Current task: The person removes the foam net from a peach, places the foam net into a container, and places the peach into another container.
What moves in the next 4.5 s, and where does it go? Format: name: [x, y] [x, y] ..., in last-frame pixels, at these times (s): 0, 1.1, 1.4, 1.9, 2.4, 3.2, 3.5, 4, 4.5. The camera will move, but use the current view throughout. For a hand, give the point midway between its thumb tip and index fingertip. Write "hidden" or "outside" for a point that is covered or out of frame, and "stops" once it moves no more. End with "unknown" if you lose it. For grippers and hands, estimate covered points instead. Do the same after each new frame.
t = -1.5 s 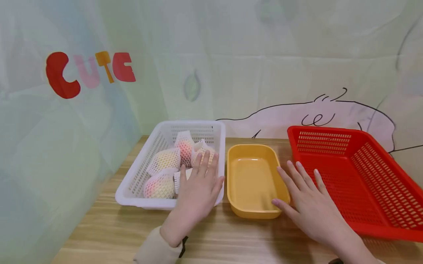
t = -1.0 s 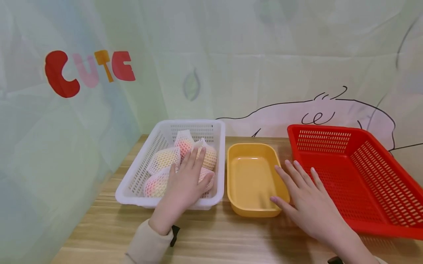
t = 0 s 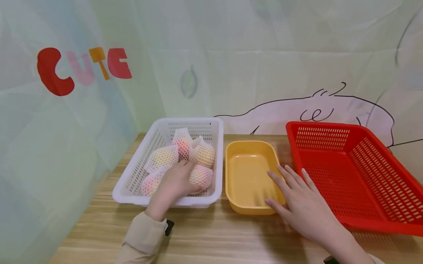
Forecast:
pink and cream peach: [200, 177] [200, 176] [198, 170] [198, 163] [209, 156] [237, 172] [246, 175] [248, 180] [244, 176]
white foam net: [198, 177] [200, 177] [198, 171] [198, 164] [211, 158] [239, 175] [246, 177] [249, 182] [246, 180]
left hand: [193, 173] [193, 168] [189, 167] [189, 162] [200, 156] [228, 168] [234, 172] [240, 174] [233, 170]
right hand: [258, 185] [257, 189] [257, 189] [257, 189] [256, 189] [246, 188] [249, 183] [249, 185] [247, 187]

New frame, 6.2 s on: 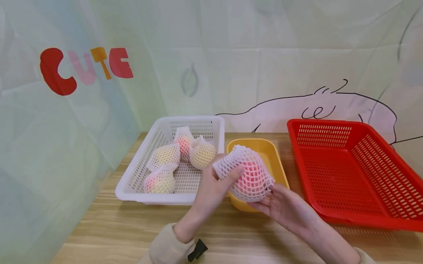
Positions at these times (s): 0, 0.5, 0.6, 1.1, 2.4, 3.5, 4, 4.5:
pink and cream peach: [250, 178] [251, 182] [250, 183] [252, 183] hidden [328, 167] [333, 186] [330, 193]
white foam net: [245, 173] [246, 176] [245, 176] [245, 176] [256, 163] [261, 175] [263, 180] [262, 188]
left hand: [234, 163] [233, 164] [232, 164] [228, 161] [220, 156] [236, 160] [241, 166] [240, 181]

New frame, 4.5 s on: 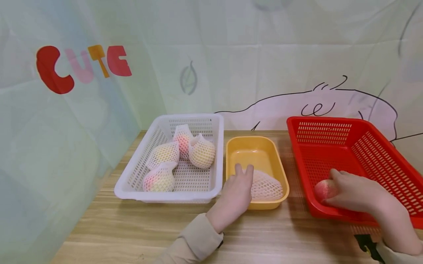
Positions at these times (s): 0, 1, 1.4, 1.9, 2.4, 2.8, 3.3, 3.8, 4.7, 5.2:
pink and cream peach: [329, 191] [325, 192] [325, 192] [327, 192] [317, 155] stops
left hand: [239, 179] [248, 192] [250, 186] [256, 180] [251, 169] [230, 158] [199, 154] [180, 157] [157, 177] [159, 180]
right hand: [316, 187] [313, 187] [312, 188] [312, 186] [308, 175] [307, 171] [305, 172] stops

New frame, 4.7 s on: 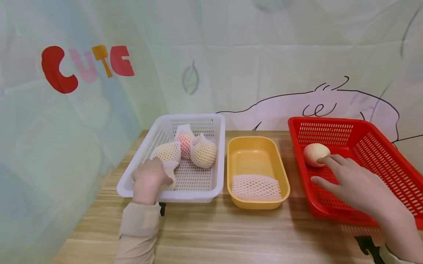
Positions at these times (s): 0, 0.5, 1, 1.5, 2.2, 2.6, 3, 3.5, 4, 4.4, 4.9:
pink and cream peach: [161, 180] [161, 180] [161, 179] [160, 179] [173, 167] [186, 156] [204, 152] [213, 151] [225, 153] [235, 157] [244, 164]
white foam net: [165, 177] [165, 176] [166, 175] [165, 175] [177, 163] [188, 152] [204, 148] [213, 148] [224, 151] [233, 155] [243, 161]
left hand: [159, 176] [161, 179] [160, 180] [161, 179] [171, 162] [183, 156] [202, 152] [210, 150] [221, 149] [232, 152] [242, 160]
right hand: [304, 170] [303, 171] [301, 170] [300, 170] [298, 172] [297, 174] [290, 178] [287, 178] [280, 175] [262, 178] [249, 179]

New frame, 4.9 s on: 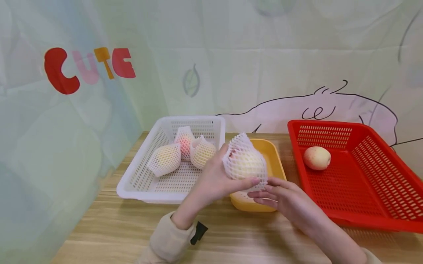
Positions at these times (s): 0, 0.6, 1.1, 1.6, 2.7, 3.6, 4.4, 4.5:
pink and cream peach: [245, 165] [252, 172] [253, 173] [252, 176] stops
white foam net: [245, 161] [252, 169] [253, 170] [252, 172] [250, 174] [249, 174] [248, 170] [247, 169]
left hand: [242, 162] [248, 170] [248, 170] [247, 168] [244, 165] [242, 164] [237, 158] [236, 157]
right hand: [249, 181] [254, 175] [252, 174] [253, 174] stops

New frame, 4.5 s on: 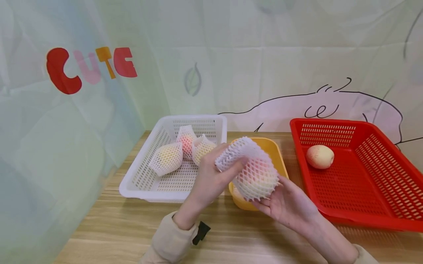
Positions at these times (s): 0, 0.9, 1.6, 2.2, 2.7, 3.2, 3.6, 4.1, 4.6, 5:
pink and cream peach: [256, 177] [259, 177] [279, 162] [304, 150] [333, 139] [337, 151] [340, 159] [336, 181] [330, 183] [329, 187]
white foam net: [249, 169] [245, 163] [250, 155] [255, 151] [258, 147] [260, 153] [263, 162] [263, 165] [260, 164] [256, 165]
left hand: [238, 156] [224, 146] [219, 143] [226, 142] [229, 137] [233, 142] [238, 149] [240, 156] [249, 167] [250, 174]
right hand: [256, 170] [258, 167] [278, 154] [299, 142] [330, 132] unknown

